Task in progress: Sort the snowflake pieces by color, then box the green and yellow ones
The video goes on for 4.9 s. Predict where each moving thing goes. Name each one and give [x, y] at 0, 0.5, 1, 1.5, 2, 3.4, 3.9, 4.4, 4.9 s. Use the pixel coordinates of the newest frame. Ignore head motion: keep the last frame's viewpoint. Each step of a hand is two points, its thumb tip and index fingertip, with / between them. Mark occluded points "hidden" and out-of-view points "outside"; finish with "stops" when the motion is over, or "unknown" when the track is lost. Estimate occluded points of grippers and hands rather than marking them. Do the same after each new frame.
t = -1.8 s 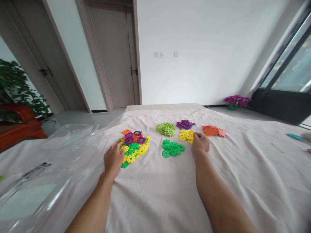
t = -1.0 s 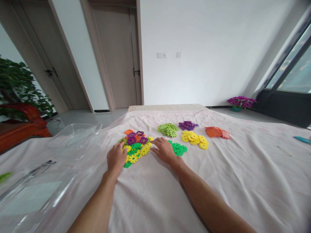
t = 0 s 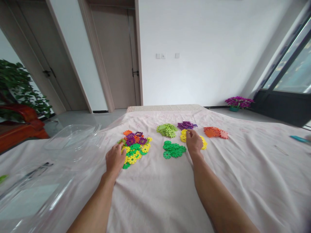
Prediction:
yellow round snowflake piece: [187, 133] [197, 136] hidden hidden hidden hidden hidden hidden hidden
yellow round snowflake piece: [144, 149] [144, 149] [144, 149] [146, 152] [165, 134] hidden hidden hidden hidden
green round snowflake piece: [143, 152] [143, 152] [143, 152] [143, 152] [143, 152] [143, 155] [165, 140] hidden hidden
right hand: [188, 132]/[188, 131] [196, 136]/[196, 133] [154, 146]/[151, 142] [146, 156]/[146, 150] [167, 135]/[166, 136] [143, 157]/[144, 156] [167, 141]/[163, 139] [152, 150]/[149, 146] [149, 149]/[151, 146]

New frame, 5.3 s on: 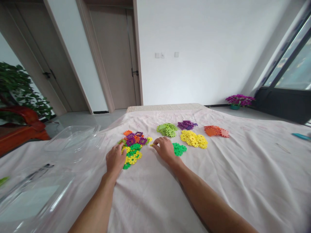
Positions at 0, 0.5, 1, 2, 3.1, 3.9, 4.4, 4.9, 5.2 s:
yellow round snowflake piece: [152, 146] [191, 134] hidden hidden hidden hidden hidden hidden hidden
yellow round snowflake piece: [133, 159] [133, 159] [133, 159] [140, 151] hidden hidden hidden hidden hidden
green round snowflake piece: hidden hidden hidden [130, 162] [130, 162] [130, 162] [134, 169] [154, 145] [169, 139]
right hand: [153, 146]/[154, 146] [192, 133]/[192, 132] [171, 137]/[166, 135] [143, 149]/[143, 152] [171, 134]/[168, 132] [133, 173]/[133, 164] [132, 179]/[133, 166] [155, 141]/[154, 144] [172, 138]/[171, 140]

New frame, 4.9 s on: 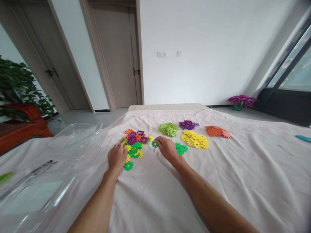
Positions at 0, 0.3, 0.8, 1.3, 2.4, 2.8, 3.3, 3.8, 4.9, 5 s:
green round snowflake piece: [155, 144] [171, 138] hidden hidden hidden hidden hidden hidden hidden hidden
green round snowflake piece: [128, 166] [128, 166] [128, 166] [128, 167] [169, 139] hidden hidden hidden hidden hidden
right hand: [156, 140]/[155, 143] [173, 137]/[172, 139] [136, 168]/[132, 161] [129, 180]/[130, 165] [170, 139]/[166, 137] [145, 155]/[141, 146] [143, 150]/[141, 147] [144, 149]/[140, 142] [145, 144]/[144, 143] [152, 139]/[150, 137]

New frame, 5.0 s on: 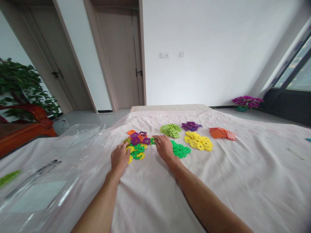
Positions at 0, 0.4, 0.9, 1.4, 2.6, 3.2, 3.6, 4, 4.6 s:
green round snowflake piece: [153, 141] [173, 140] hidden hidden hidden hidden hidden hidden hidden
purple square snowflake piece: [146, 141] [146, 141] [146, 141] [148, 143] [192, 124] hidden hidden hidden hidden
lime square snowflake piece: hidden hidden hidden hidden [151, 142] [151, 142] [157, 136] hidden hidden
right hand: [154, 140]/[152, 138] [176, 138]/[174, 139] [154, 148]/[149, 141] [149, 147]/[149, 145] [190, 124]/[190, 122] [152, 147]/[151, 144] [160, 137]/[158, 139] unknown

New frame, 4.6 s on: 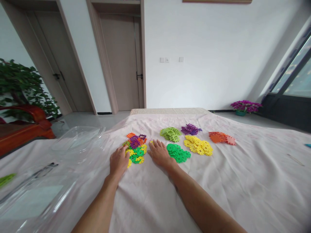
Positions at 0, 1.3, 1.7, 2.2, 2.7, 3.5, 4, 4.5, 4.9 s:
purple square snowflake piece: hidden hidden hidden [143, 151] [140, 150] [171, 131] [192, 128] hidden hidden
purple square snowflake piece: hidden [136, 144] [137, 145] [140, 166] stops
right hand: [149, 151]/[150, 144] [162, 143]/[156, 141] [155, 150]/[151, 147] [157, 151]/[152, 145] [147, 155]/[142, 149] [174, 133]/[173, 131] [190, 129]/[190, 127] [144, 163]/[142, 154] [142, 171]/[139, 164]

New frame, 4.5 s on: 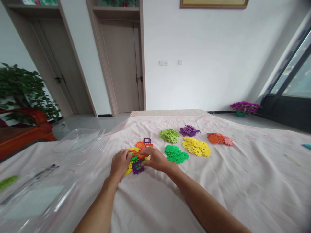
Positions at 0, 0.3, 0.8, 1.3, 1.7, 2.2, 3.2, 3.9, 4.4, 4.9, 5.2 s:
purple square snowflake piece: [138, 167] [137, 168] [169, 135] [187, 129] hidden hidden hidden hidden hidden hidden hidden
orange snowflake piece: [146, 151] [146, 151] [146, 151] [146, 151] [146, 152] [151, 147] [218, 138] hidden hidden hidden hidden
orange snowflake piece: [142, 155] [142, 155] [142, 155] [142, 155] [142, 155] [142, 155] [142, 155] [143, 155] [159, 138] [214, 138] [215, 138]
right hand: [142, 164]/[141, 155] [140, 172]/[137, 165] [172, 135]/[170, 134] [178, 134]/[177, 130] [148, 157]/[145, 150] [156, 148]/[153, 146] [204, 137]/[203, 132] [146, 159]/[145, 159] [163, 141]/[161, 141] [211, 137]/[213, 139] [209, 138]/[212, 139]

